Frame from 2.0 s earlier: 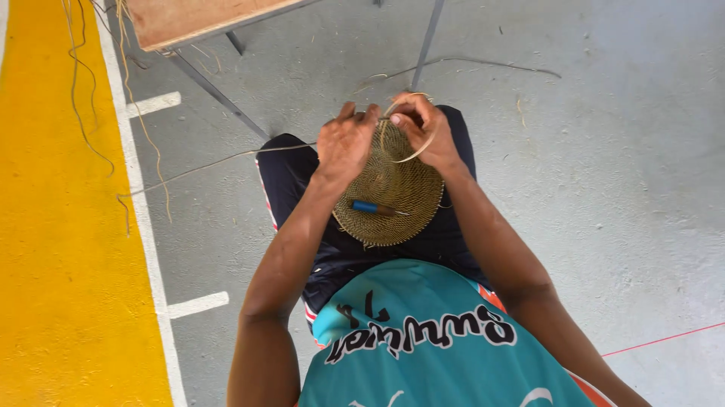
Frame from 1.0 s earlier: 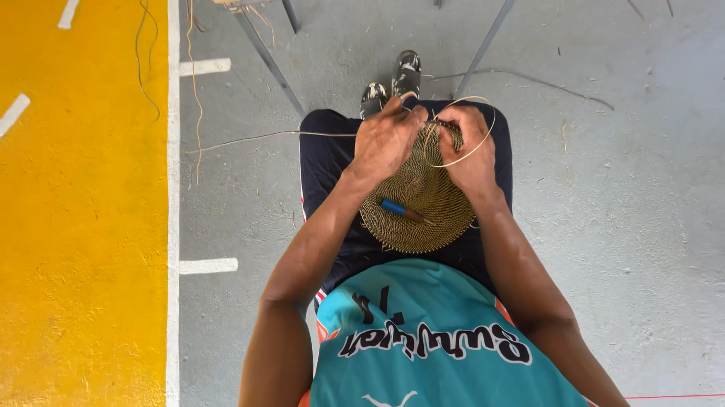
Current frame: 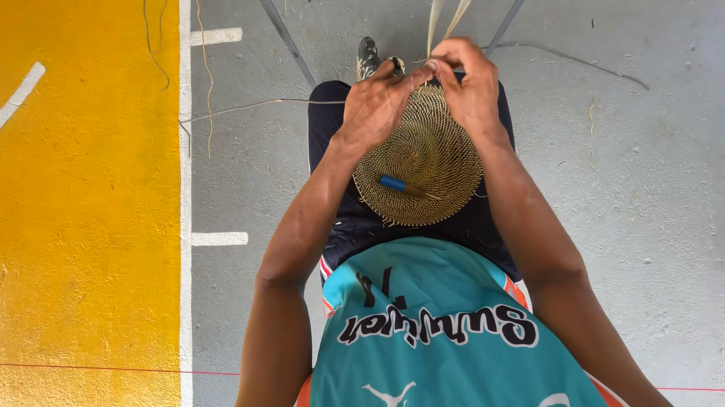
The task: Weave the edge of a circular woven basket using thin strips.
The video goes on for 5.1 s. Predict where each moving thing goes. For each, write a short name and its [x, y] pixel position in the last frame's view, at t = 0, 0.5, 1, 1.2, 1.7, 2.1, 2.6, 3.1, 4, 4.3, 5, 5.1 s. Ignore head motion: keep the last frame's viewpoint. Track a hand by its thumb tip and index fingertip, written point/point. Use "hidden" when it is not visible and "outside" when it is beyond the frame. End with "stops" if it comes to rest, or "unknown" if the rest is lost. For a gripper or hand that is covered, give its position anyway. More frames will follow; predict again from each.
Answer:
thin pale weaving strip: [451, 25] [437, 28] [403, 149] [406, 160] [452, 148] [459, 130] [451, 131] [468, 81] [431, 38] [453, 35] [401, 144] [406, 153]
long thin core strip: [261, 104] [267, 109] [264, 116] [257, 108] [259, 116] [268, 121] [265, 106] [279, 113] [281, 104] [274, 106] [281, 108] [270, 104]
left hand: [407, 91]/[426, 68] [408, 82]/[421, 66] [403, 83]/[415, 70] [400, 84]/[414, 71] [403, 91]/[408, 79] [409, 91]/[412, 70] [412, 91]/[421, 73] [408, 88]/[407, 81] [401, 84]/[419, 67] [407, 81]/[419, 65] [396, 86]/[416, 69] [398, 81]/[416, 71]
right hand: [430, 65]/[430, 64] [422, 100]/[417, 101] [377, 223]/[374, 227] [368, 295]/[372, 292] [448, 68]/[445, 51] [430, 63]/[432, 56] [430, 72]/[428, 74] [431, 85]/[443, 88] [433, 64]/[441, 61] [415, 88]/[420, 81] [368, 206]/[361, 209] [371, 244]/[366, 248]

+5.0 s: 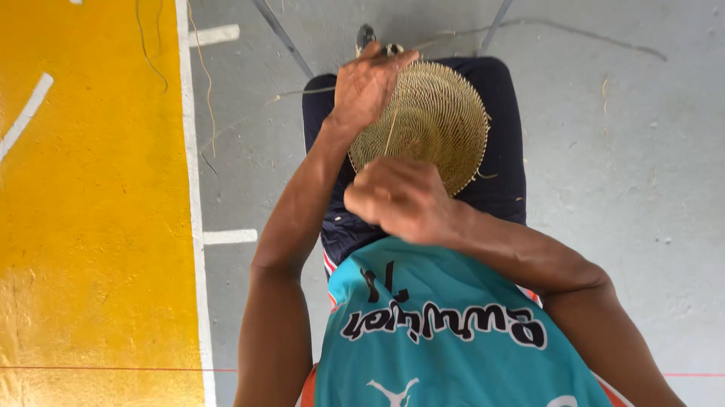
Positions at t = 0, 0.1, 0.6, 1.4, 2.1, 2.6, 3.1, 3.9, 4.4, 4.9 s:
thin pale weaving strip: [392, 127] [396, 134] [440, 116] [458, 101] [448, 97] [446, 8] [431, 7] [409, 32] [418, 134] [458, 98]
long thin core strip: [275, 98] [263, 95] [264, 98] [259, 99] [261, 95] [267, 94] [273, 99] [268, 101] [268, 101] [266, 108]
left hand: [391, 70]/[411, 52] [393, 65]/[410, 54] [394, 69]/[406, 45] [396, 71]/[404, 55] [398, 68]/[399, 56] [397, 66]/[402, 55] [398, 73]/[416, 57] [395, 70]/[409, 51] [391, 69]/[396, 60] [390, 80]/[397, 50]
right hand: [361, 193]/[354, 195] [364, 230]/[359, 234] [426, 41]/[423, 35] [422, 44]/[423, 39] [415, 56]/[419, 61] [412, 84]/[418, 81] [424, 42]/[429, 35] [396, 126]/[387, 124] [455, 95]/[447, 88] [417, 46]/[419, 41]

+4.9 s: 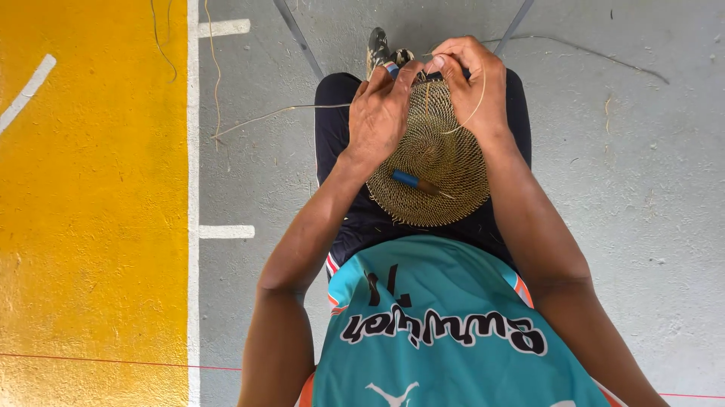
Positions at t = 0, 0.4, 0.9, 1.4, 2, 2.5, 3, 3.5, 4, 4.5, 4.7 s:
thin pale weaving strip: [473, 111] [475, 114] [475, 112] [467, 111] [489, 116] [486, 79] [457, 31] [428, 77] [441, 111] [466, 107] [465, 109]
long thin core strip: [278, 111] [274, 113] [276, 112] [279, 114] [263, 110] [276, 99] [278, 92] [277, 102] [280, 105] [276, 114] [277, 116]
left hand: [405, 88]/[414, 59] [403, 90]/[414, 61] [404, 91]/[415, 61] [405, 89]/[413, 73] [383, 104]/[373, 96] [412, 83]/[410, 70] [413, 83]/[409, 72] [411, 80]/[410, 69] [411, 89]/[407, 82] [405, 95]/[407, 82] [406, 95]/[407, 81]
right hand: [434, 56]/[437, 51] [429, 69]/[430, 65] [429, 71]/[432, 67] [425, 72]/[428, 74] [444, 90]/[428, 89] [447, 85]/[450, 65] [423, 85]/[428, 84] [412, 158]/[401, 160] [467, 54]/[455, 36] [434, 62]/[438, 56] [431, 68]/[433, 62]

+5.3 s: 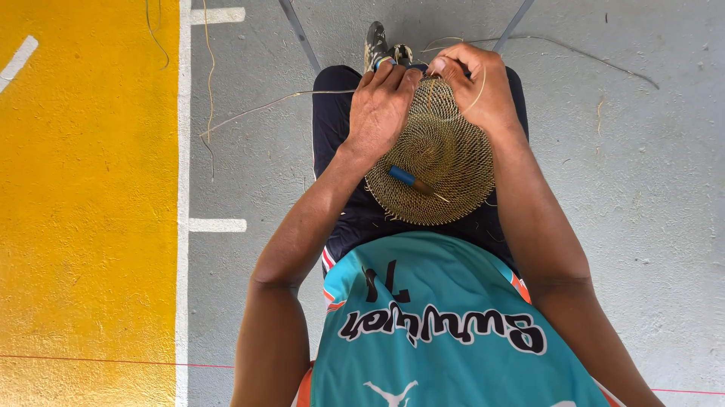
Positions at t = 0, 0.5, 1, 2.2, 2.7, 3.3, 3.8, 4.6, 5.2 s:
thin pale weaving strip: [476, 99] [457, 91] [448, 35] [455, 121] [484, 117] [473, 67] [457, 35] [455, 148] [490, 110]
long thin core strip: [274, 102] [280, 98] [281, 98] [288, 90] [283, 97] [288, 101] [287, 88] [309, 56] [296, 65]
left hand: [407, 87]/[411, 72] [406, 84]/[410, 72] [409, 79]/[407, 76] [422, 100]/[435, 83] [424, 98]/[427, 79] [418, 80]/[418, 73] [424, 76]/[416, 74] [421, 73]/[419, 69] [434, 93]/[443, 75]
right hand: [434, 66]/[436, 64] [435, 78]/[433, 78] [424, 81]/[433, 80] [456, 75]/[455, 64] [450, 74]/[456, 69] [455, 90]/[459, 70] [432, 101]/[431, 101] [478, 108]/[478, 101] [464, 68]/[470, 62]

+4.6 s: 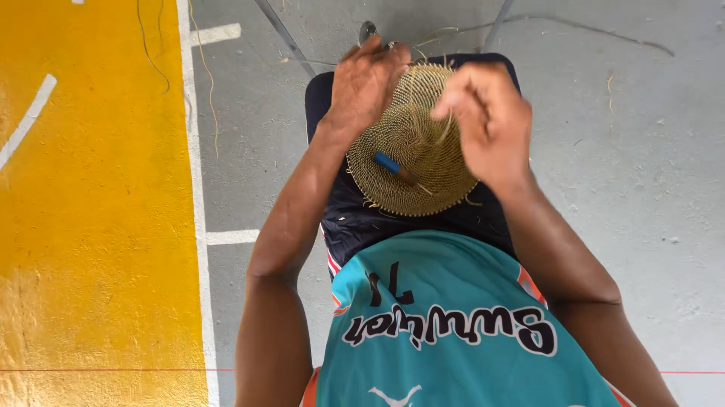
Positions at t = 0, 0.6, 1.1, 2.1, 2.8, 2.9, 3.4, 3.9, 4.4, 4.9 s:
thin pale weaving strip: [436, 136] [473, 94] [459, 100] [459, 102] [454, 79] [454, 67] [449, 51] [448, 36] [454, 112] [456, 75]
long thin core strip: [289, 60] [276, 70] [274, 76] [271, 115] [305, 119] [276, 110] [274, 103] [278, 106] stops
left hand: [403, 64]/[400, 61] [416, 83]/[422, 63] [416, 85]/[422, 62] [422, 86]/[385, 76] [400, 91]/[395, 75] [403, 79]/[399, 71] [411, 73]/[402, 53] [416, 69]/[407, 61] [409, 72]/[401, 61] [405, 72]/[408, 62]
right hand: [454, 92]/[453, 86] [442, 54]/[447, 47] [428, 76]/[433, 76] [440, 88]/[441, 79] [431, 80]/[434, 73] [433, 75]/[434, 70] [445, 84]/[446, 66] [430, 77]/[426, 78] [473, 73]/[483, 66] [434, 45]/[437, 40]

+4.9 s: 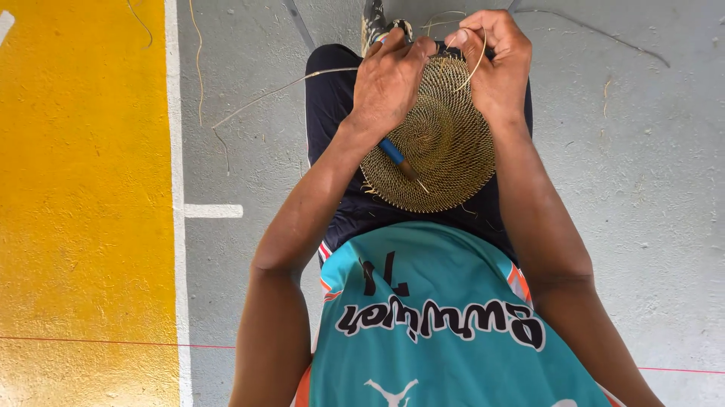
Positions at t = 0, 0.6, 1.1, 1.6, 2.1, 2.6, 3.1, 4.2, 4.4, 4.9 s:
thin pale weaving strip: [476, 66] [462, 64] [463, 14] [444, 21] [449, 73] [447, 85] [480, 73] [465, 28] [465, 14] [454, 21]
left hand: [422, 57]/[426, 46] [424, 57]/[426, 46] [416, 57]/[430, 36] [417, 60]/[436, 42] [414, 57]/[429, 42] [429, 67]/[433, 45] [435, 72]/[439, 56] [426, 60]/[432, 48] [433, 62]/[450, 39] [431, 62]/[446, 44]
right hand: [457, 30]/[461, 26] [447, 41]/[449, 47] [451, 40]/[454, 44] [442, 70]/[442, 58] [499, 90]/[471, 84] [463, 42]/[467, 26] [457, 46]/[463, 43] [451, 62]/[456, 62] [465, 33]/[464, 35] [443, 79]/[444, 71]

